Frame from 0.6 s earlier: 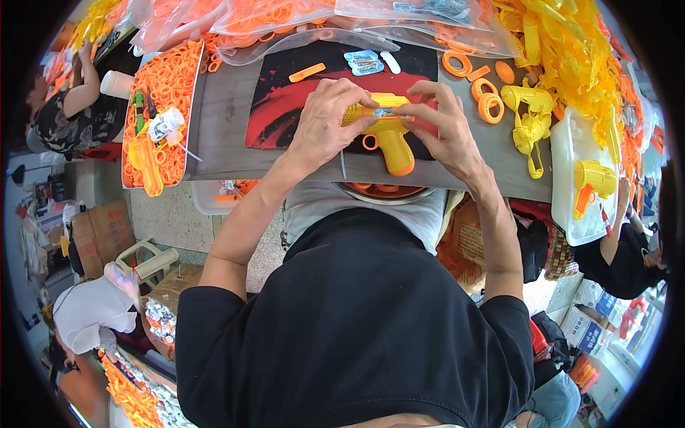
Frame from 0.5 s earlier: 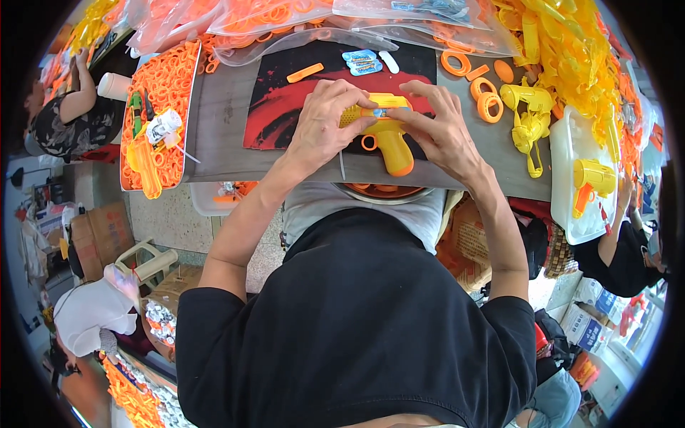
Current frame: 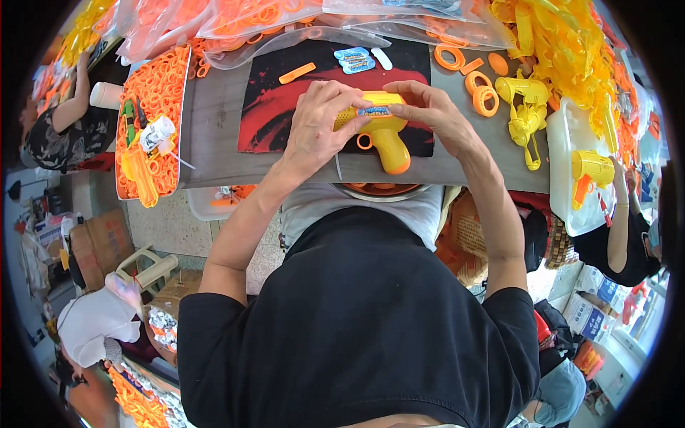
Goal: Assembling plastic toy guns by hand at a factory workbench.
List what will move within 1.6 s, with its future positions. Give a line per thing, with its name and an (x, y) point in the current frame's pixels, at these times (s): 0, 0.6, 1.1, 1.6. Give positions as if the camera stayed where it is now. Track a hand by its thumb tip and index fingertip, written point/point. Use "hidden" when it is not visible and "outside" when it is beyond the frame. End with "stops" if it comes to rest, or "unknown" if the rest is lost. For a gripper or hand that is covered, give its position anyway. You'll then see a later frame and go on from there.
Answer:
yellow and orange toy gun: (380, 123) (405, 187) (456, 221) hidden
left hand: (367, 123)/(365, 107) (387, 203)/(411, 154) (427, 189)/(443, 169) (151, 158)/(130, 116)
right hand: (392, 108)/(385, 93) (406, 210)/(423, 164) (455, 221)/(471, 204) (472, 231)/(479, 220)

